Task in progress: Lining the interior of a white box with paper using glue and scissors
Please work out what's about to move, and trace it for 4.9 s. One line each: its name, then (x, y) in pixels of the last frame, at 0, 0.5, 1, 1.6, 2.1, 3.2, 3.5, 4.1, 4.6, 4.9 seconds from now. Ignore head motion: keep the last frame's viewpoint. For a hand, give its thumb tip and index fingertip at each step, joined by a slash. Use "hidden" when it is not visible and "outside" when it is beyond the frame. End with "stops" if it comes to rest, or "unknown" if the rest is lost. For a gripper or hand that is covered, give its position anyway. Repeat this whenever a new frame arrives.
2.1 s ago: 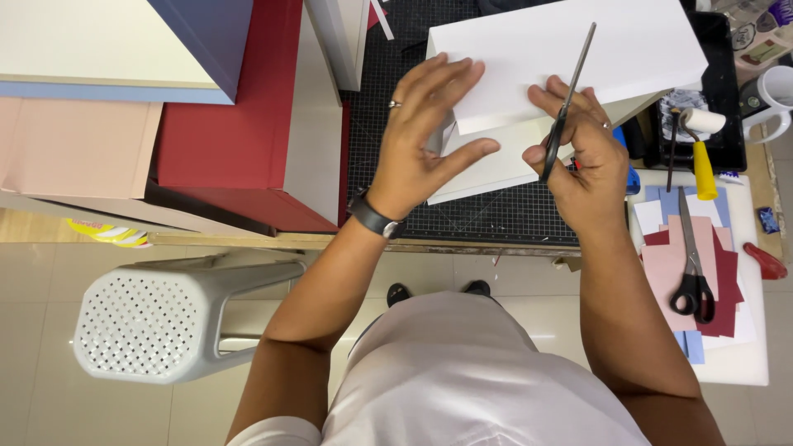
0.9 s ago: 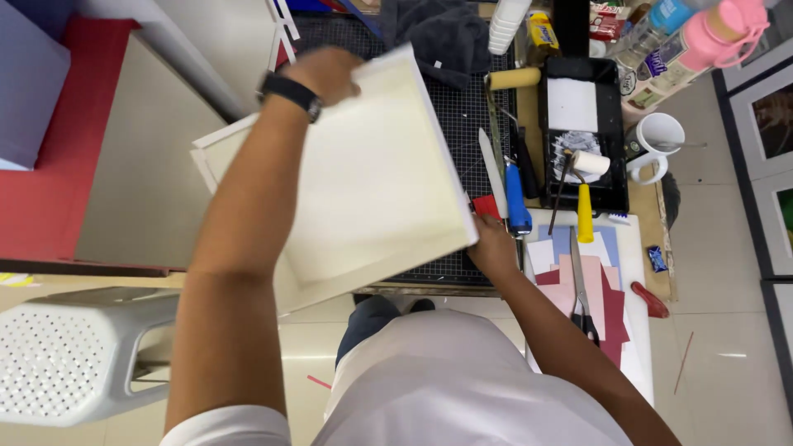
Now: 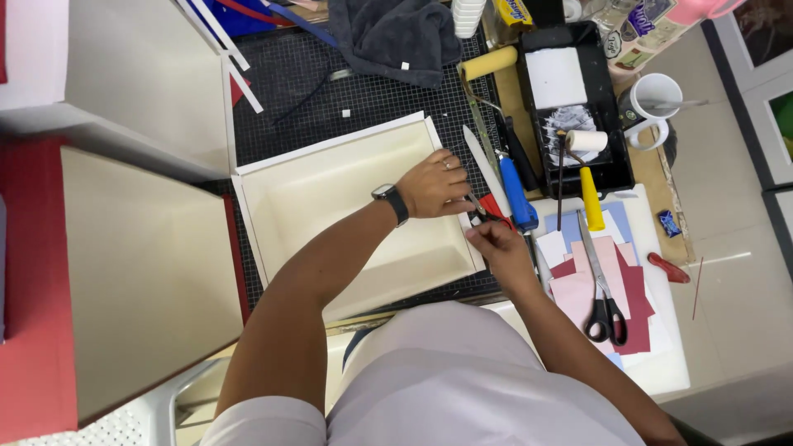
small black scissors: (482, 213) (474, 198) stops
yellow-handled glue roller: (589, 178) (583, 173) (598, 152) (610, 122) (580, 98) (586, 113) (588, 110) (582, 118) (591, 111) (478, 209)
left hand: (478, 210)/(462, 192) (476, 188)/(455, 187) (532, 205)/(553, 200) (560, 204)/(588, 193) (548, 204)/(571, 194) (548, 202)/(571, 196) (550, 203)/(571, 198) (546, 203)/(572, 194) (527, 153)/(548, 140) (415, 54)/(423, 59)
right hand: (469, 231)/(470, 231) (571, 199)/(598, 178) (607, 165)/(613, 159) (614, 138)/(623, 126) (591, 106)/(591, 94) (592, 122)/(596, 114) (599, 121)/(599, 113) (592, 126)/(598, 116) (595, 131)/(600, 108) (498, 236)/(492, 209)

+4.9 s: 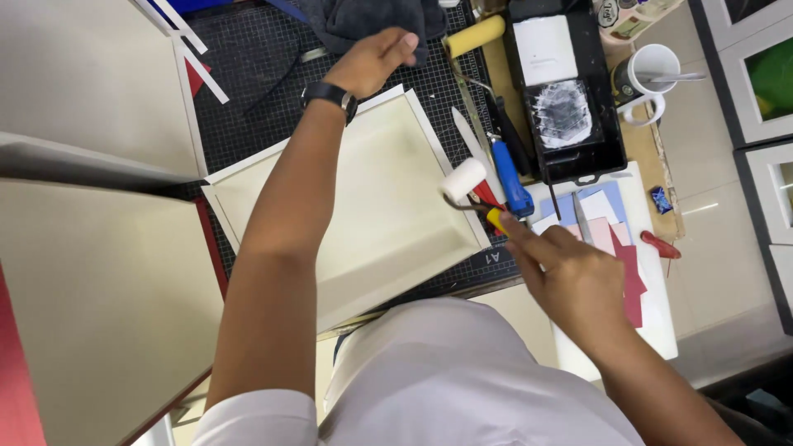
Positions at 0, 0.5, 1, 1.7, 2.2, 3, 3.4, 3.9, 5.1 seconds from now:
yellow-handled glue roller: (486, 208) (462, 193) (458, 179) (435, 124) (427, 114) (497, 211) (503, 234) (522, 255) (532, 267)
left hand: (412, 40)/(418, 42) (391, 41)/(424, 75) (387, 41)/(423, 72) (377, 35)/(407, 59) (376, 36)/(403, 57) (400, 30)/(427, 67) (455, 69)/(441, 90) (490, 137)/(458, 154) (504, 151)/(480, 166)
right hand: (514, 242)/(508, 215) (491, 226)/(485, 197) (479, 203)/(474, 177) (457, 148)/(454, 126) (453, 148)/(448, 121) (527, 243)/(517, 217) (524, 262)/(514, 239) (542, 284)/(530, 258) (547, 298)/(537, 271)

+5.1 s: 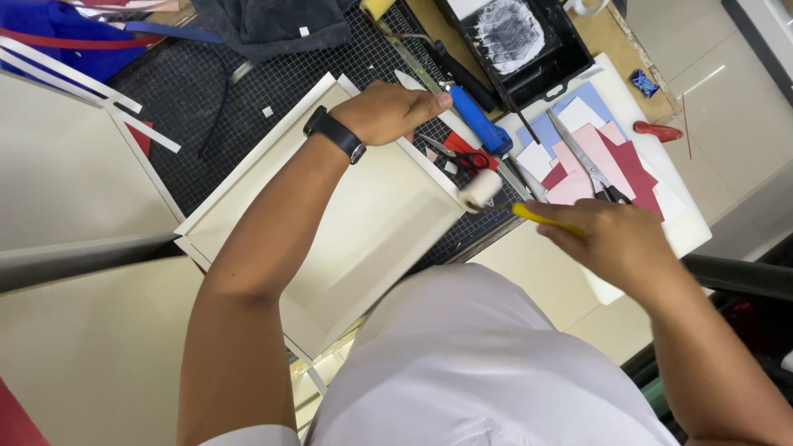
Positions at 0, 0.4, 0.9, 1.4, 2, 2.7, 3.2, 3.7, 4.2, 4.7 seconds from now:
white paper-covered box: (325, 221) (326, 222) (327, 222) (326, 210) (326, 210) (326, 210) (333, 209) (282, 200) (293, 221) (313, 237)
yellow-handled glue roller: (511, 207) (518, 212) (419, 142) (542, 117) (539, 61) (542, 44) stops
dark grey cloth: (279, 25) (279, 25) (279, 25) (279, 25) (302, 13) (239, 20) (297, 23) (317, 72) (367, 197) (378, 203)
left hand: (448, 97)/(439, 120) (444, 94)/(442, 112) (390, 49)/(394, 75) outside (293, 0)/(300, 18) (345, 11)/(336, 11) (449, 225)/(446, 205) (412, 280)/(397, 280) (421, 308)/(420, 295) (442, 336)/(429, 345)
right hand: (548, 229)/(530, 206) (555, 230)/(538, 206) (445, 164)/(434, 143) (563, 144)/(556, 114) (537, 81)/(547, 46) (412, 70)/(407, 58) (360, 51)/(359, 46) unknown

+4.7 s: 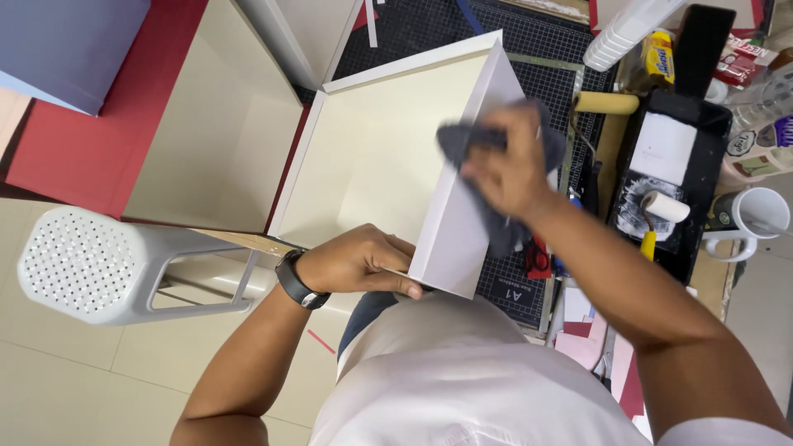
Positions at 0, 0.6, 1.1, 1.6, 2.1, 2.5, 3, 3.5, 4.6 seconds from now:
white paper-covered box: (396, 167) (388, 169) (382, 161) (384, 161) (383, 167) (395, 161) (436, 166) (441, 166) (437, 175)
dark grey cloth: (498, 167) (577, 72) (518, 106) (518, 106) (518, 106) (518, 106) hidden hidden hidden
white bone folder: (550, 186) (550, 186) (553, 175) (515, 204) (451, 279) (408, 316) (522, 256) (486, 322) (486, 322)
left hand: (424, 299)/(406, 297) (429, 291)/(435, 281) (497, 241)/(475, 180) (479, 230)/(473, 191) (488, 213)/(479, 181) (487, 225)/(492, 186) (400, 256)/(436, 233) (426, 258)/(420, 253) (430, 256)/(420, 257)
right hand: (463, 169)/(474, 151) (584, 75)/(587, 77) (554, 190)/(561, 180) (524, 219)/(518, 198) (470, 299)/(461, 293) (433, 336)/(431, 334) (523, 276)/(533, 252) (494, 239)/(515, 221) (474, 275)/(453, 266)

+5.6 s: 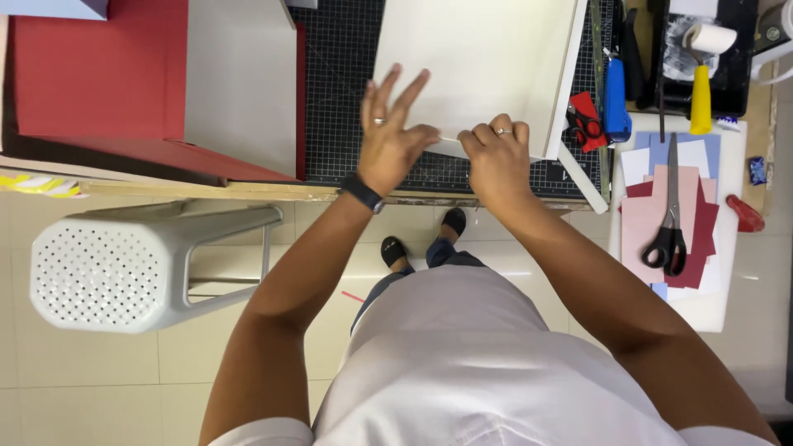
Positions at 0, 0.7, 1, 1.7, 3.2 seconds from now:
left hand: (441, 136)/(434, 143) (406, 127)/(396, 135) (391, 124)/(381, 133) (394, 133)/(387, 129) (419, 137)/(403, 140)
right hand: (480, 144)/(463, 134) (435, 128)/(408, 115) (413, 135)/(406, 130) (532, 157)/(521, 157) (475, 143)/(468, 140)

